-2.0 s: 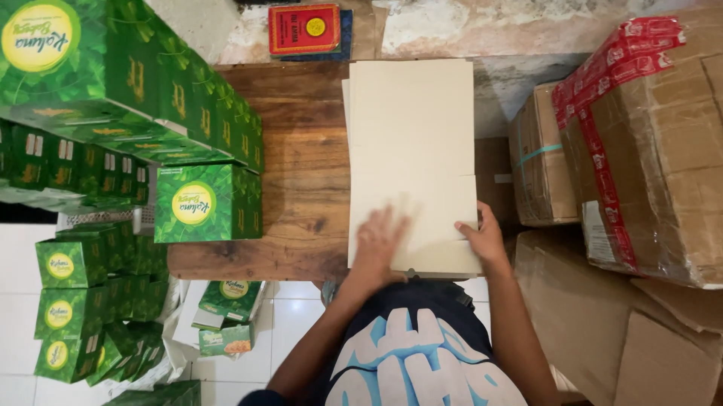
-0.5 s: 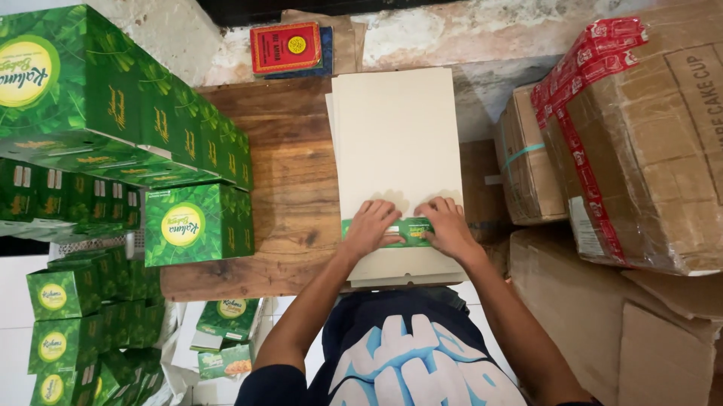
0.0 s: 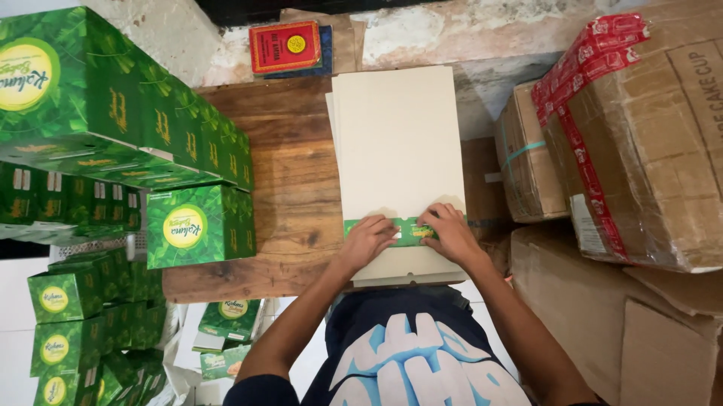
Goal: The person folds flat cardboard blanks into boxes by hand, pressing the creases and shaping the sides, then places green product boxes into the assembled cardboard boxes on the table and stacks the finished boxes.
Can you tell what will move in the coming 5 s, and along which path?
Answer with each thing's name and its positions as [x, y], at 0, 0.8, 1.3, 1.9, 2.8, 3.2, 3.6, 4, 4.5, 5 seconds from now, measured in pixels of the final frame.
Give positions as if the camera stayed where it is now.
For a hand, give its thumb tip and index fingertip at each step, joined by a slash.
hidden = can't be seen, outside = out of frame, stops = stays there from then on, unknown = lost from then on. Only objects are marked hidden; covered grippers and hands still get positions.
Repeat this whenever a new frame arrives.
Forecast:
green-printed cardboard box blank: [400, 164] [394, 167] [395, 165] [392, 168] [392, 177] [391, 181] [390, 170] [391, 162] [388, 158] [389, 156]
left hand: [397, 242]/[395, 232] [375, 247]/[379, 230] [362, 244]/[356, 218] [349, 251]/[349, 239] [348, 242]/[357, 228] [342, 238]/[344, 223] [352, 233]/[347, 216] [362, 203]/[346, 194] [361, 200]/[357, 171] [375, 217]/[392, 201]
right hand: [424, 244]/[422, 226] [427, 245]/[424, 228] [435, 244]/[440, 213] [455, 253]/[456, 246] [468, 269]/[481, 255] [458, 245]/[468, 220] [446, 222]/[447, 216] [439, 198]/[450, 197] [432, 195]/[451, 166] [407, 206]/[421, 176]

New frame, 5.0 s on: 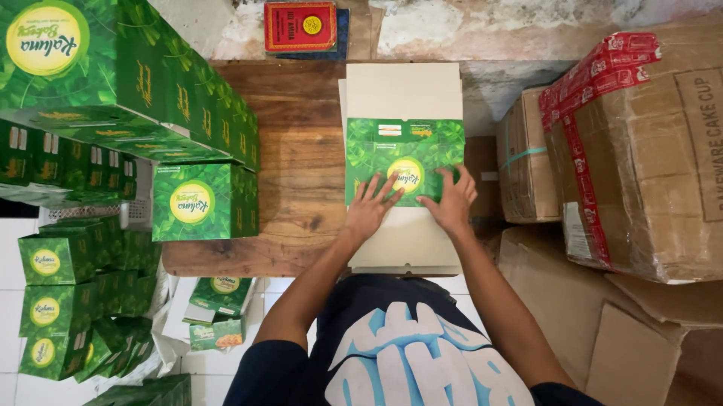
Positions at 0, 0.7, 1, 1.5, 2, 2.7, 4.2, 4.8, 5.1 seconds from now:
green-printed cardboard box blank: [404, 147] [404, 145] [407, 149] [408, 172] [406, 168] [408, 192] [400, 200] [395, 223] [397, 226]
left hand: [384, 206]/[402, 192] [369, 186]/[337, 156] [371, 192]/[360, 175] [350, 242]/[358, 233] [360, 205]/[347, 192] [356, 190]/[348, 190] [357, 173]/[356, 172] [345, 195]/[357, 188] [350, 199]/[361, 188]
right hand: [418, 199]/[435, 170] [422, 197]/[468, 161] [451, 191]/[467, 178] [483, 239]/[471, 224] [462, 218]/[468, 208] [457, 208]/[474, 208] [438, 168]/[444, 164] [456, 198]/[430, 187] [439, 201]/[430, 190]

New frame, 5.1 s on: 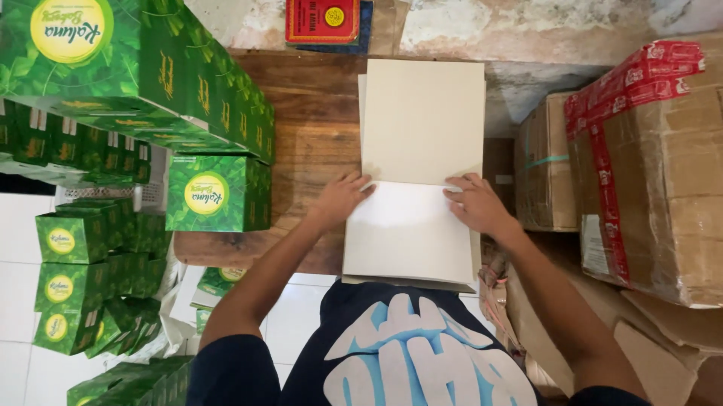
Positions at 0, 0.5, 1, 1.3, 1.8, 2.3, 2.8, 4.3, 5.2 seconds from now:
green-printed cardboard box blank: [409, 229] [408, 228] [406, 232] [406, 228] [409, 229] [412, 223] [411, 224] [412, 219] [420, 213]
left hand: [362, 198]/[374, 188] [404, 230]/[412, 198] [382, 222]/[376, 190] [369, 225]/[351, 195] [356, 229]/[343, 215] [397, 255]/[385, 203] [390, 243]/[397, 196] [390, 197]/[390, 190] [364, 191]/[351, 148]
right hand: [453, 206]/[445, 194] [412, 221]/[413, 192] [436, 220]/[450, 193] [446, 228]/[468, 204] [464, 232]/[472, 233] [458, 219]/[476, 194] [452, 226]/[463, 196] [421, 202]/[418, 194] [466, 172]/[503, 145]

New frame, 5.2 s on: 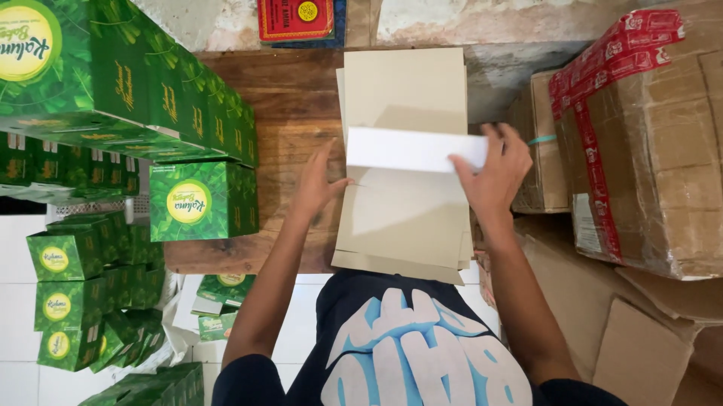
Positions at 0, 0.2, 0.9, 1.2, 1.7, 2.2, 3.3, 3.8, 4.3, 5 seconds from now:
green-printed cardboard box blank: [407, 201] [407, 190] [410, 183] [410, 184] [411, 187] [410, 177] [406, 172] [405, 169] [405, 164] [400, 160]
left hand: [350, 184]/[333, 140] [351, 181]/[336, 143] [352, 227]/[342, 231] [350, 240]/[344, 242] [357, 247]/[349, 244] [399, 250]/[378, 219] [370, 243]/[388, 199] [380, 236]/[387, 196] [384, 236]/[389, 193] [402, 219]/[387, 180]
right hand: [449, 156]/[483, 126] [459, 140]/[495, 121] [456, 197]/[467, 194] [458, 238]/[467, 241] [443, 245]/[455, 242] [423, 239]/[443, 218] [432, 241]/[424, 208] [431, 238]/[425, 210] [427, 223]/[422, 194] [402, 221]/[415, 182]

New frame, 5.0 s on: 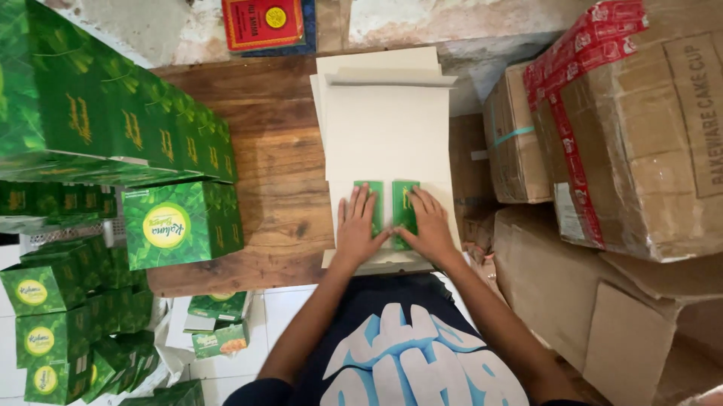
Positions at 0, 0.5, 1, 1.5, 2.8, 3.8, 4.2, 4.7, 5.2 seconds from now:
left hand: [394, 231]/[377, 192] [350, 225]/[341, 205] [331, 203]/[324, 199] [339, 171]/[331, 170] [371, 184]/[369, 171] [387, 174]/[365, 160] [347, 162]/[344, 158] [336, 140]/[328, 144] [340, 137]/[327, 136]
right hand: [394, 232]/[405, 193] [429, 222]/[437, 198] [443, 205]/[455, 192] [440, 173]/[454, 168] [408, 187]/[406, 166] [390, 173]/[409, 159] [434, 168]/[433, 159] [441, 152]/[460, 149] [436, 145]/[450, 143]

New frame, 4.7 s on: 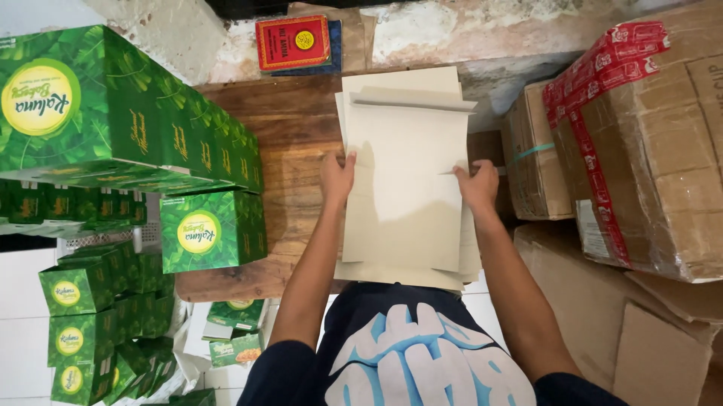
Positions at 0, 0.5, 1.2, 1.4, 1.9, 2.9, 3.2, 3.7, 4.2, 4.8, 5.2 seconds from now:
left hand: [354, 156]/[346, 159] [357, 153]/[345, 152] [364, 152]/[359, 140] [365, 154]/[351, 142] [361, 155]/[352, 137] [346, 116]/[340, 124] [352, 112]/[344, 124] [355, 121]/[347, 133] [356, 133]/[346, 129] [367, 161]/[361, 139] [397, 170]/[384, 147]
right hand: [456, 168]/[474, 165] [451, 161]/[465, 159] [443, 150]/[460, 143] [445, 150]/[463, 144] [451, 136]/[463, 138] [451, 110]/[450, 116] [456, 114]/[451, 125] [458, 113]/[455, 116] [435, 130]/[447, 113] [438, 162]/[447, 148] [413, 172]/[428, 149]

